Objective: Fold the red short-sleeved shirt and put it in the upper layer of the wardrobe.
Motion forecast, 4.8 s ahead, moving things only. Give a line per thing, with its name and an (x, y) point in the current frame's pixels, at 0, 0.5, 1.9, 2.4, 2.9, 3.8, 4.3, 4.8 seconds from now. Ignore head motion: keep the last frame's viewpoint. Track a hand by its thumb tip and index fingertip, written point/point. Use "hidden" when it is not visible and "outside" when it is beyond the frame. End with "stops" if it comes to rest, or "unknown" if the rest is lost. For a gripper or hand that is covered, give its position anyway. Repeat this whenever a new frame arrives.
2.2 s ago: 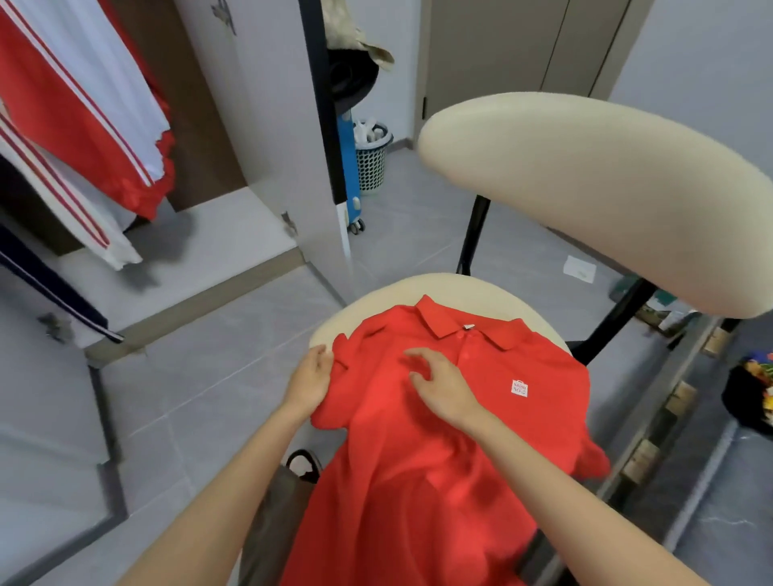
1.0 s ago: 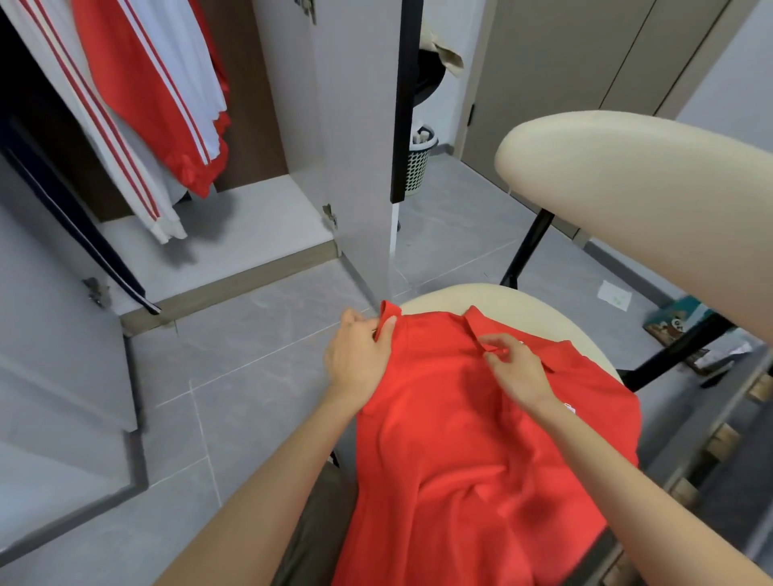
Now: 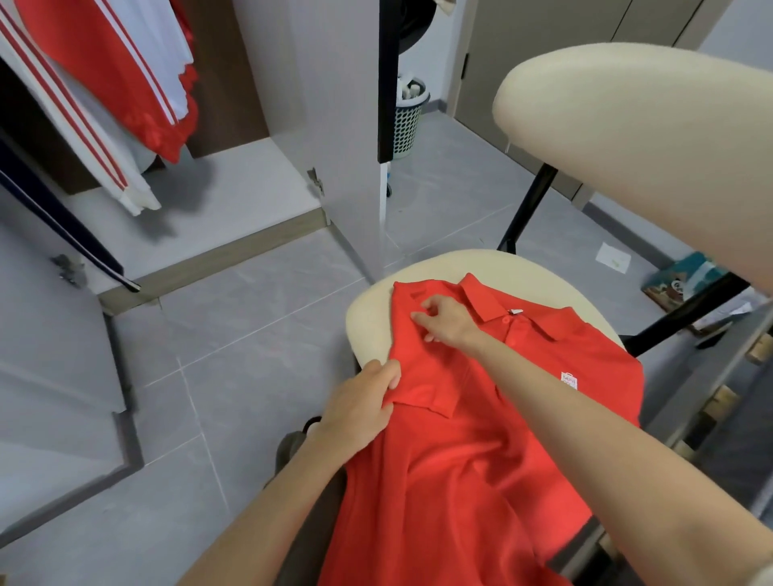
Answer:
red short-sleeved polo shirt: (477, 441) (448, 419) (451, 423) (461, 431) (474, 439) (454, 444) (450, 435) (444, 432)
left hand: (387, 399)/(391, 386) (343, 366)/(367, 351) (583, 455)/(596, 422) (585, 457)/(596, 423) (735, 526)/(635, 420) (526, 404)/(515, 400) (547, 432)/(544, 394) (552, 417)/(510, 410)
right hand: (412, 314)/(417, 312) (394, 291)/(386, 288) (635, 415)/(636, 400) (675, 400)/(694, 402) (699, 395)/(708, 400) (614, 366)/(605, 349) (609, 370)/(608, 358) (573, 384)/(568, 354)

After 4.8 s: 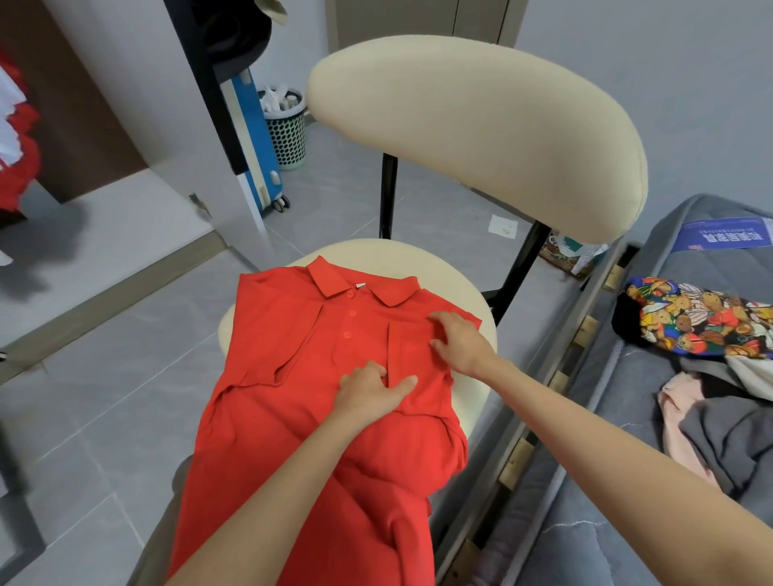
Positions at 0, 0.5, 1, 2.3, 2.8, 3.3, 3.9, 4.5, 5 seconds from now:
red short-sleeved polo shirt: (324, 417) (322, 412) (336, 408) (371, 345) (373, 399) (375, 406) (377, 406) (373, 400) (378, 384)
left hand: (412, 376)/(383, 380) (394, 375)/(379, 381) (309, 310)/(303, 271) (292, 254)/(302, 240) (341, 370)/(332, 351) (312, 383)/(352, 369) (337, 359)/(367, 337) (348, 313)/(331, 299) (358, 331)/(342, 264)
right hand: (434, 342)/(430, 318) (427, 325)/(420, 313) (400, 330)/(428, 282) (447, 251)/(443, 246) (465, 357)/(466, 330) (477, 359)/(453, 356) (463, 348)/(442, 335) (450, 309)/(455, 297) (435, 325)/(412, 261)

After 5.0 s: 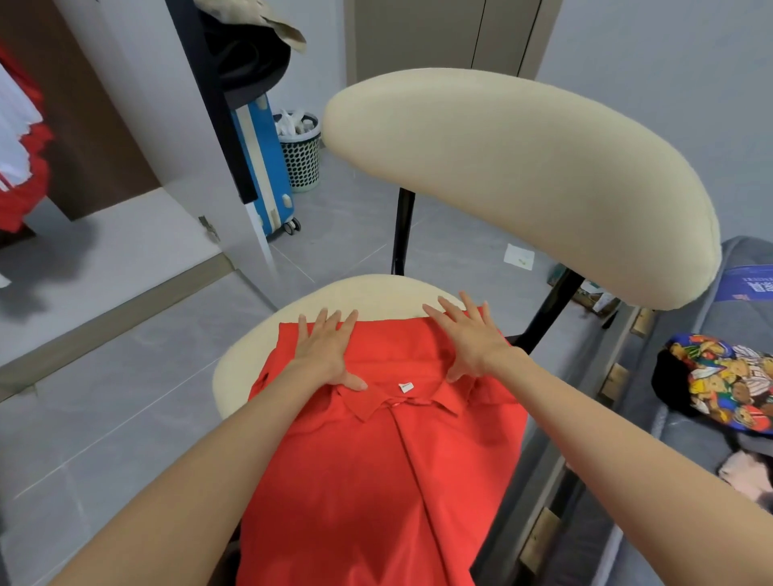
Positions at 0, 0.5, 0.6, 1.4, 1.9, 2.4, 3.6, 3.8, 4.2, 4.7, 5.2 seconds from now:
red short-sleeved polo shirt: (386, 447) (386, 437) (389, 418) (365, 367) (368, 383) (376, 386) (380, 389) (382, 387) (377, 384) (377, 395) (390, 398)
left hand: (366, 385)/(352, 306) (360, 364)/(341, 333) (344, 332)/(331, 309) (286, 372)/(320, 333) (278, 400)/(310, 350) (361, 368)/(378, 329) (370, 345)/(356, 320) (384, 363)/(374, 324) (278, 360)/(267, 334) (276, 392)/(261, 356) (371, 500)/(357, 454)
right hand: (452, 379)/(428, 305) (444, 368)/(443, 337) (436, 335)/(432, 316) (449, 393)/(425, 374) (483, 441)/(464, 412) (439, 378)/(429, 354) (510, 361)/(528, 345) (414, 374)/(422, 343) (410, 382)/(418, 348) (412, 451)/(381, 438) (456, 422)/(446, 397)

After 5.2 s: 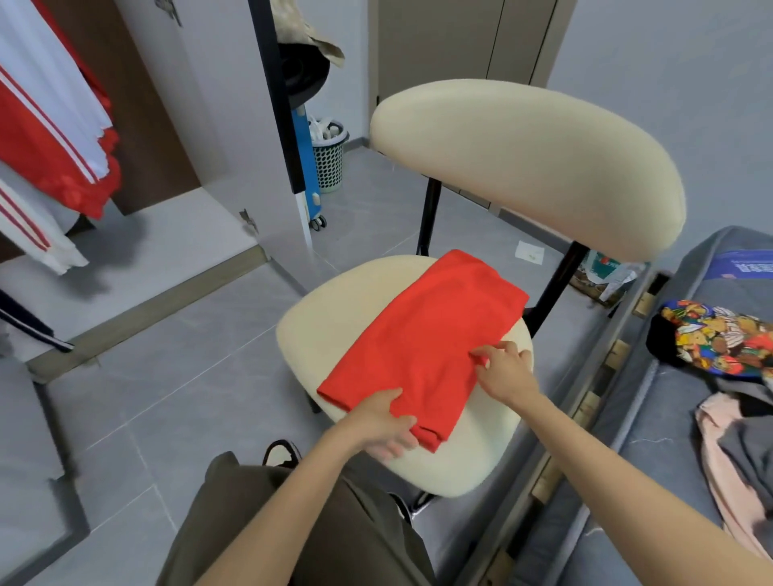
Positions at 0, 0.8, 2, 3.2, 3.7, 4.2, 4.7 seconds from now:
red short-sleeved polo shirt: (425, 344) (454, 361) (464, 386) (454, 375) (459, 361) (457, 349) (458, 345)
left hand: (413, 416)/(398, 389) (393, 418)/(399, 359) (407, 424)/(411, 440) (402, 356)/(400, 364) (415, 314)/(417, 319) (432, 303)/(415, 303) (418, 310)/(414, 282)
right hand: (479, 364)/(470, 347) (507, 419)/(494, 377) (502, 453)/(494, 458) (497, 368)/(506, 362) (518, 326)/(518, 324) (516, 302)/(516, 301) (497, 304)/(517, 292)

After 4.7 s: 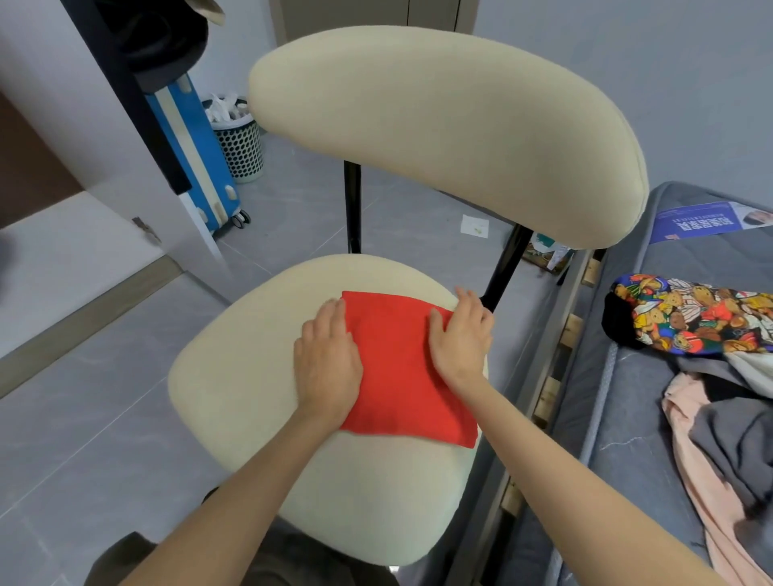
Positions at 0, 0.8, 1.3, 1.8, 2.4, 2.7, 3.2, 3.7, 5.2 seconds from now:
red short-sleeved polo shirt: (399, 366) (402, 371) (399, 370) (336, 325) hidden hidden hidden hidden hidden
left hand: (344, 332)/(335, 296) (377, 345)/(334, 313) (378, 351)/(346, 315) (312, 301)/(288, 264) unknown
right hand: (439, 310)/(461, 290) (432, 359)/(458, 329) (425, 354)/(452, 327) (355, 295)/(396, 249) unknown

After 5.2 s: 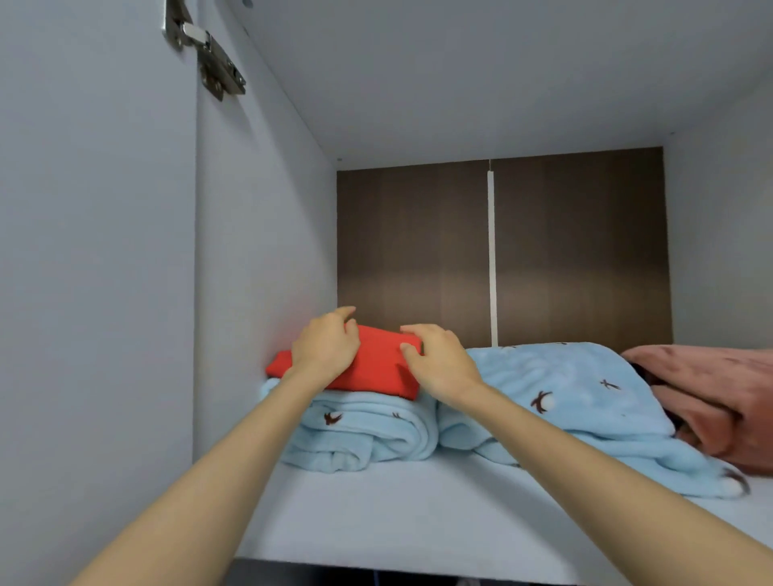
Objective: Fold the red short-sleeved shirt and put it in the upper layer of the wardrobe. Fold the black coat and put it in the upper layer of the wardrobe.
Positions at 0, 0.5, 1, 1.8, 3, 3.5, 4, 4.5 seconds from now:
red short-sleeved polo shirt: (368, 360) (359, 392) (359, 392) hidden hidden hidden hidden hidden
left hand: (349, 319)/(352, 304) (541, 564)/(526, 472) unknown
right hand: (404, 340)/(401, 324) outside/(630, 521) unknown

